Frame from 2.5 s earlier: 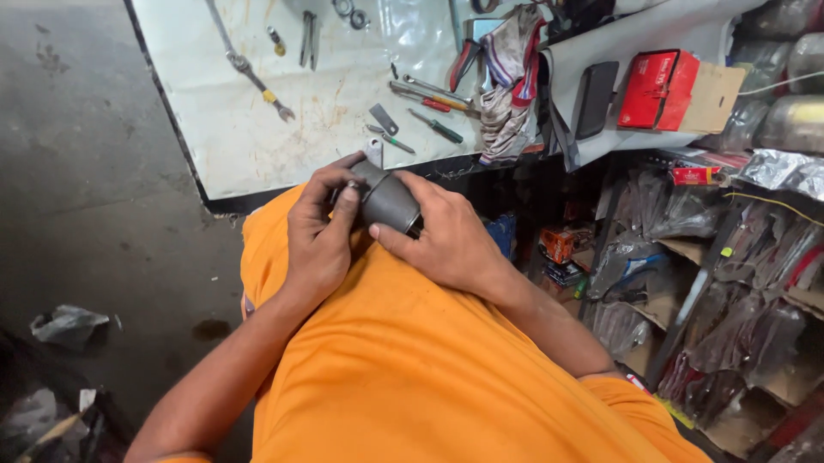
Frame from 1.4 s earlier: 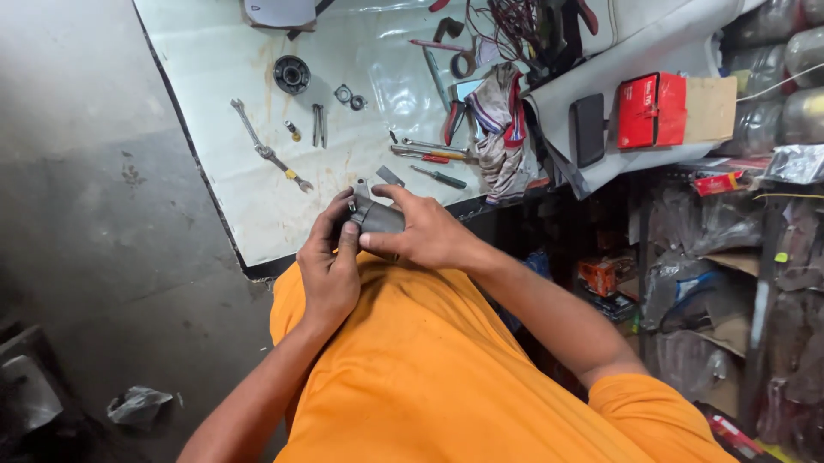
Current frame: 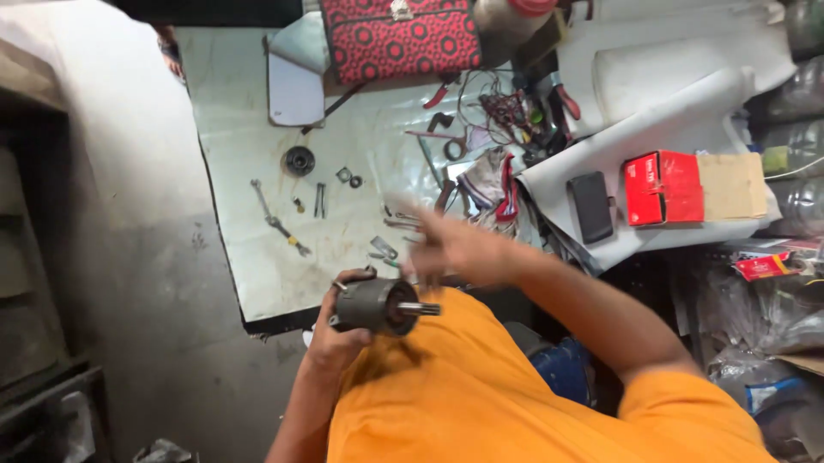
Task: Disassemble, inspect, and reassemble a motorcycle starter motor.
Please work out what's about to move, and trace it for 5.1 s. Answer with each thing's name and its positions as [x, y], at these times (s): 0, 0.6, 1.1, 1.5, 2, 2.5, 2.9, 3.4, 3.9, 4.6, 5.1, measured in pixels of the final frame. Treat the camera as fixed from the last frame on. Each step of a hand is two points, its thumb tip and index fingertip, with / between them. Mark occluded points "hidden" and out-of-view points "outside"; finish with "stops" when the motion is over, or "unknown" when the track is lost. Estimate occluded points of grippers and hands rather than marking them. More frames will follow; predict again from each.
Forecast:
grey cylindrical starter motor: [376, 306] [310, 280] [361, 285] [335, 282] [335, 285] [338, 293] [337, 271] [348, 267] [357, 302] [362, 318] [381, 331]
left hand: [382, 345]/[377, 279] [314, 312]/[294, 255] [365, 298]/[351, 257] [361, 307]/[326, 255] [360, 312]/[326, 258] [341, 289]/[337, 264] [336, 257]/[337, 243] [334, 264]/[336, 232] [311, 324]/[341, 259] [317, 325]/[346, 278] [345, 320]/[365, 296]
right hand: [407, 261]/[393, 196] [303, 224]/[273, 196] [388, 326]/[387, 252] [378, 317]/[362, 245] [371, 329]/[356, 253] [357, 338]/[342, 269] [374, 285]/[352, 258] [376, 318]/[377, 246] [378, 346]/[394, 265] [382, 366]/[395, 275] [376, 370]/[386, 300]

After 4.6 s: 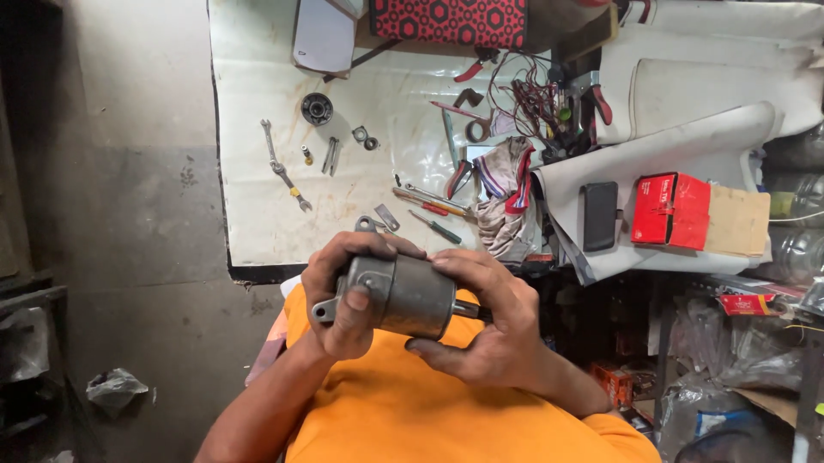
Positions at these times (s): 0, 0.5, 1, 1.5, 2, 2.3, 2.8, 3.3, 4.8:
grey cylindrical starter motor: [403, 295] [406, 310] [405, 314] [404, 315] [400, 313] [389, 288] [380, 285] [387, 281] [336, 293]
left hand: [363, 293]/[389, 251] [373, 292]/[390, 272] [372, 297]/[394, 276] [372, 299]/[396, 280] [415, 346]/[403, 277] [379, 287]/[398, 252] [346, 252]/[392, 245] [356, 264]/[392, 250] [315, 348]/[324, 243]
right hand: [412, 346]/[446, 258] [396, 347]/[420, 280] [398, 349]/[429, 289] [403, 349]/[420, 291] [400, 358]/[420, 287] [407, 367]/[424, 251] [393, 348]/[415, 250] [408, 311]/[412, 286] [320, 331]/[339, 279]

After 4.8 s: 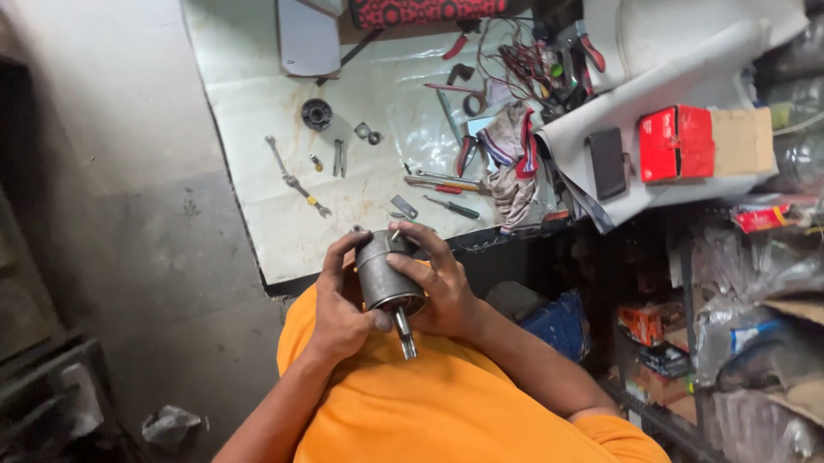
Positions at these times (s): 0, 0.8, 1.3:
grey cylindrical starter motor: [389, 273] [348, 257] [278, 210]
left hand: [384, 323]/[364, 233] [346, 260]/[345, 220] [258, 204]/[275, 187]
right hand: [381, 311]/[393, 257] [375, 230]/[377, 222] [335, 165]/[335, 157]

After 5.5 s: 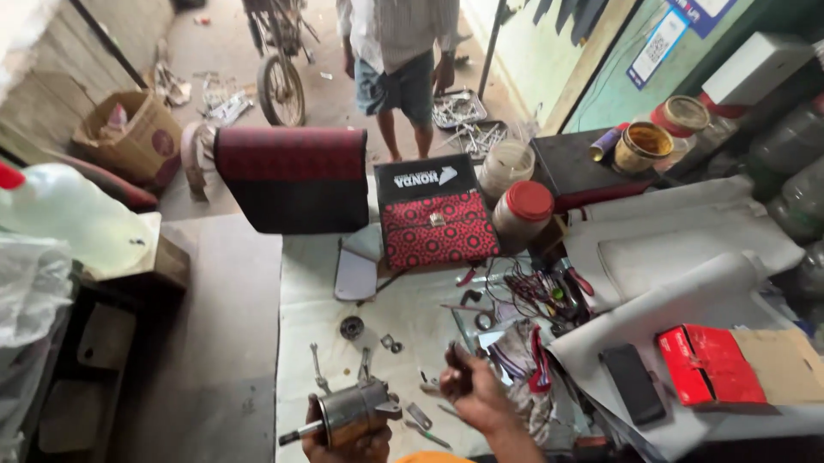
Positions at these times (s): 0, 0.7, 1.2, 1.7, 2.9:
grey cylindrical starter motor: [350, 414] [339, 411] [342, 416] [345, 422] [382, 431]
small silver nut: [453, 349] [423, 339] [440, 267] [440, 300] [406, 396]
right hand: [461, 343]/[455, 349] [433, 338]/[430, 341] [462, 275]/[448, 270] [448, 300]/[444, 305] [416, 404]/[411, 388]

